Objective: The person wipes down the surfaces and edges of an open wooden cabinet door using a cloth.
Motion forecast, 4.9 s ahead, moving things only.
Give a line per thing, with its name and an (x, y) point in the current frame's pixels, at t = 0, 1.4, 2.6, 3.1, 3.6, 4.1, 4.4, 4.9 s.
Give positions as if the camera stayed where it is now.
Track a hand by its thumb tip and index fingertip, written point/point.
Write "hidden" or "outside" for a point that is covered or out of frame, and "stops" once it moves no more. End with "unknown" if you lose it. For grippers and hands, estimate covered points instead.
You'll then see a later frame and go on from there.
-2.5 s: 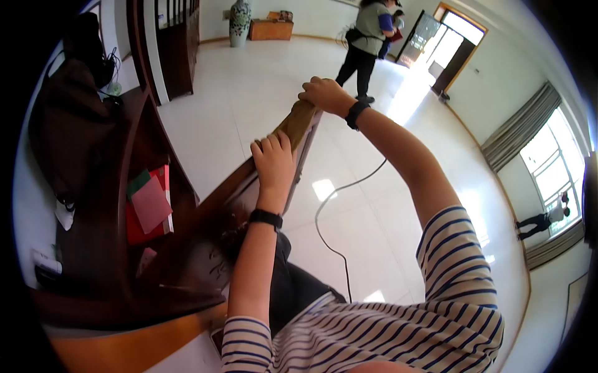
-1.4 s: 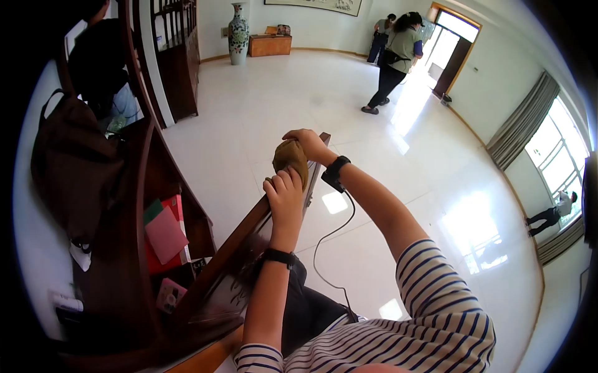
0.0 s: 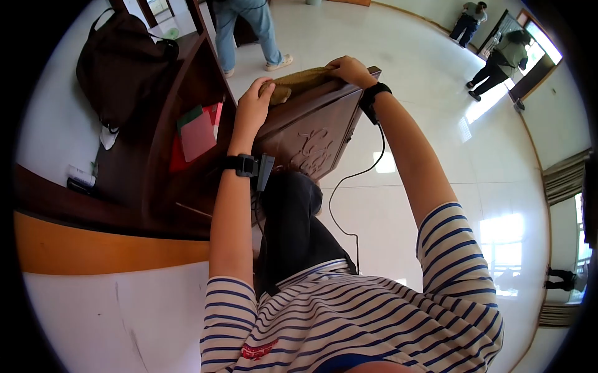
tan cleaning cloth: (297, 82) (319, 92) (313, 112) (314, 112) (323, 115) (307, 121) (306, 119) (312, 116)
carved wooden cabinet door: (299, 140) (289, 140) (295, 148) (297, 157) (312, 158) (302, 153) stops
left hand: (275, 82)/(266, 80) (245, 70)/(268, 83) (293, 97)/(281, 111) (294, 136)/(291, 114) (308, 128)/(304, 109) (277, 105)/(261, 119) (273, 102)/(258, 119) (270, 103)/(260, 119)
right hand: (328, 72)/(325, 67) (371, 106)/(364, 96) (328, 74)/(332, 81) (332, 76)/(334, 82) (332, 76)/(334, 83) (330, 74)/(331, 80) (326, 72)/(328, 77) (314, 72)/(322, 76)

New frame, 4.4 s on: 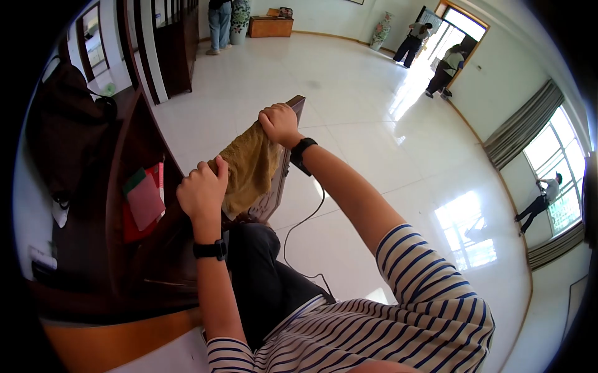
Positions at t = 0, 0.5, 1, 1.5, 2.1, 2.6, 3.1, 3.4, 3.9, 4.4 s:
tan cleaning cloth: (249, 168) (254, 163) (245, 151) (237, 163) (246, 171) (241, 180) (233, 204) (234, 205) (237, 206) (261, 186)
carved wooden cabinet door: (252, 205) (250, 204) (245, 201) (253, 199) (261, 198) (260, 202) (254, 196) (258, 180) (269, 176) (271, 182)
left hand: (215, 157)/(203, 177) (212, 158)/(205, 176) (205, 157)/(204, 178) (186, 148)/(190, 154) (221, 163)/(204, 173) (218, 163)/(201, 177) (206, 168)/(202, 172) (213, 170)/(207, 158) (213, 169)/(205, 159) (246, 143)/(240, 146)
right hand: (260, 115)/(263, 120) (248, 117)/(256, 119) (247, 90)/(249, 97) (247, 105)/(248, 109) (256, 114)/(257, 116) (240, 131)/(247, 133) (202, 162)/(214, 165) (209, 156)/(220, 163) (208, 160)/(220, 167) (243, 136)/(249, 140)

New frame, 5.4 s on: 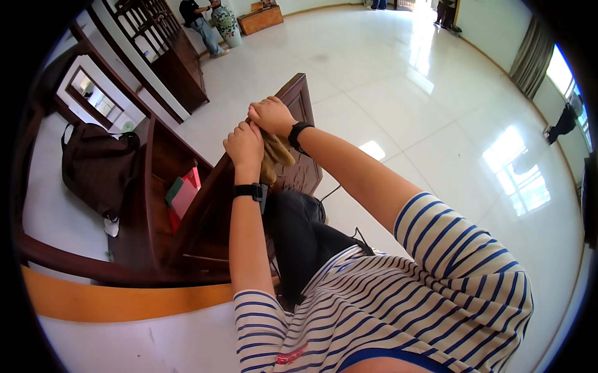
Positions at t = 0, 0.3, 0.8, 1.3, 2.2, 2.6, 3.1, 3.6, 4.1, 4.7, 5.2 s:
tan cleaning cloth: (272, 152) (255, 154) (250, 160) (245, 184) (247, 162) (240, 158) (240, 155) (240, 160) (246, 167) (253, 154) (253, 153)
carved wooden cabinet door: (280, 173) (268, 184) (264, 183) (256, 169) (257, 194) (251, 176) (261, 166) (263, 170) (269, 185) (263, 185) (261, 188)
left hand: (251, 121)/(245, 130) (226, 151)/(218, 163) (217, 159)/(214, 171) (212, 161)/(212, 172) (220, 168)/(211, 183) (214, 165)/(204, 175) (213, 169)/(201, 174) (213, 186)/(193, 187) (203, 165)/(178, 149) (239, 156)/(220, 158) (238, 157)/(220, 160)
right hand: (251, 116)/(255, 115) (248, 111)/(252, 113) (250, 111)/(253, 112) (218, 159)/(226, 157) (243, 119)/(251, 120) (241, 113)/(248, 116) (238, 112)/(246, 116) (242, 112)/(248, 115) (251, 111)/(257, 117) (243, 115)/(251, 118) (239, 114)/(247, 116)

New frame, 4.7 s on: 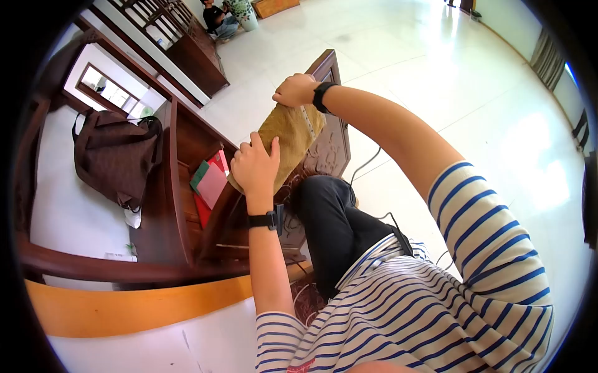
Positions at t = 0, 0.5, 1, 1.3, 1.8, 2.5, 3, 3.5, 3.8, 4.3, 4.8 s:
tan cleaning cloth: (288, 135) (288, 134) (282, 123) (278, 125) (280, 130) (290, 128) (302, 126) (279, 139) (271, 148) (252, 149) (254, 149)
carved wooden cabinet door: (299, 168) (297, 171) (292, 159) (289, 157) (297, 149) (315, 133) (319, 137) (293, 169) (287, 172) (266, 171) (275, 167)
left hand: (274, 138)/(253, 139) (273, 138)/(253, 141) (269, 141)/(249, 138) (266, 139)/(248, 134) (269, 139)/(249, 135) (271, 130)/(254, 125) (283, 112)/(271, 114) (265, 139)/(251, 149) (261, 151)/(248, 156) (258, 155)/(239, 152) (259, 150)/(246, 153)
right hand: (276, 95)/(283, 98) (271, 94)/(279, 96) (264, 88)/(275, 91) (254, 89)/(251, 87) (274, 97)/(283, 102) (276, 98)/(284, 103) (277, 97)/(285, 103) (275, 106)/(280, 105) (261, 126)/(269, 125) (245, 138)/(248, 141) (249, 135)/(248, 137)

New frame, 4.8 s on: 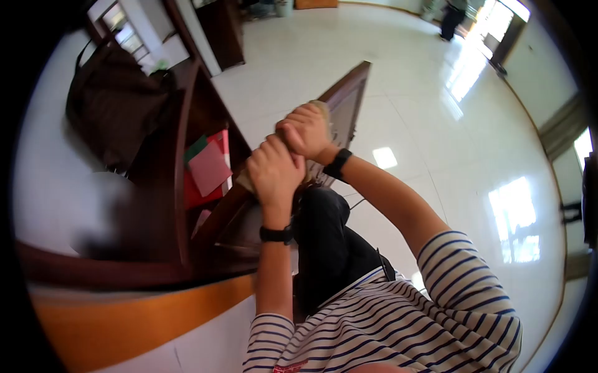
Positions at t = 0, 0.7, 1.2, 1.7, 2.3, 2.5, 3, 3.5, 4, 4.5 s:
tan cleaning cloth: (285, 145) (315, 136) (322, 134) (344, 134) (337, 145) (331, 147) (293, 165) (296, 160) (276, 174) (286, 145)
carved wooden cabinet door: (304, 173) (330, 160) (342, 151) (349, 148) (338, 163) (331, 166) (323, 174) (331, 163) (331, 149) (326, 153)
left hand: (290, 148)/(275, 146) (296, 144)/(278, 136) (299, 140)/(290, 114) (332, 96)/(321, 90) (334, 109)/(322, 107) (327, 108)/(315, 111) (276, 160)/(253, 162) (264, 178)/(246, 167) (268, 172)/(246, 165) (289, 152)/(271, 151)
right hand: (285, 127)/(281, 128) (318, 105)/(324, 106) (321, 103)/(327, 105) (322, 102)/(322, 100) (325, 109)/(324, 107) (322, 108)/(320, 105) (290, 132)/(297, 128) (256, 162)/(262, 161) (266, 161)/(270, 153) (291, 141)/(292, 129)

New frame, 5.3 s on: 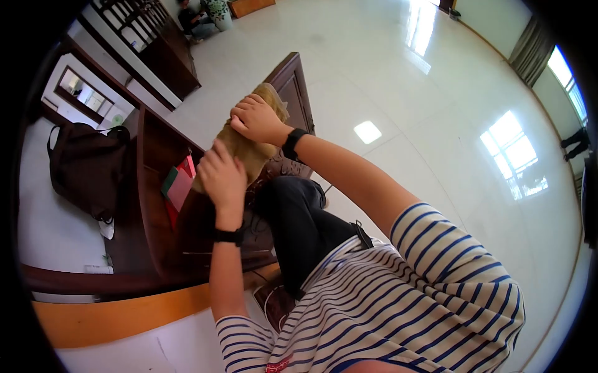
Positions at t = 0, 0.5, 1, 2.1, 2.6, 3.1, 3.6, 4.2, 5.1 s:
tan cleaning cloth: (243, 147) (234, 161) (243, 140) (259, 96) (267, 101) (269, 115) (229, 167) (204, 195) (190, 188)
carved wooden cabinet door: (262, 173) (266, 174) (270, 152) (263, 134) (266, 145) (259, 164) (241, 179) (224, 167) (198, 185)
left hand: (233, 160)/(214, 141) (213, 199)/(193, 177) (243, 157)/(207, 152) (249, 97)/(239, 97) (257, 104)/(244, 104) (255, 113)/(241, 113) (219, 162)/(203, 161) (199, 192)/(179, 196) (192, 189)/(180, 195)
right hand: (232, 120)/(236, 118) (232, 128)/(235, 120) (242, 124)/(235, 111) (256, 78)/(253, 75) (265, 80)/(263, 79) (255, 84)/(265, 84) (219, 144)/(225, 141) (182, 182)/(186, 179) (188, 178)/(190, 173)

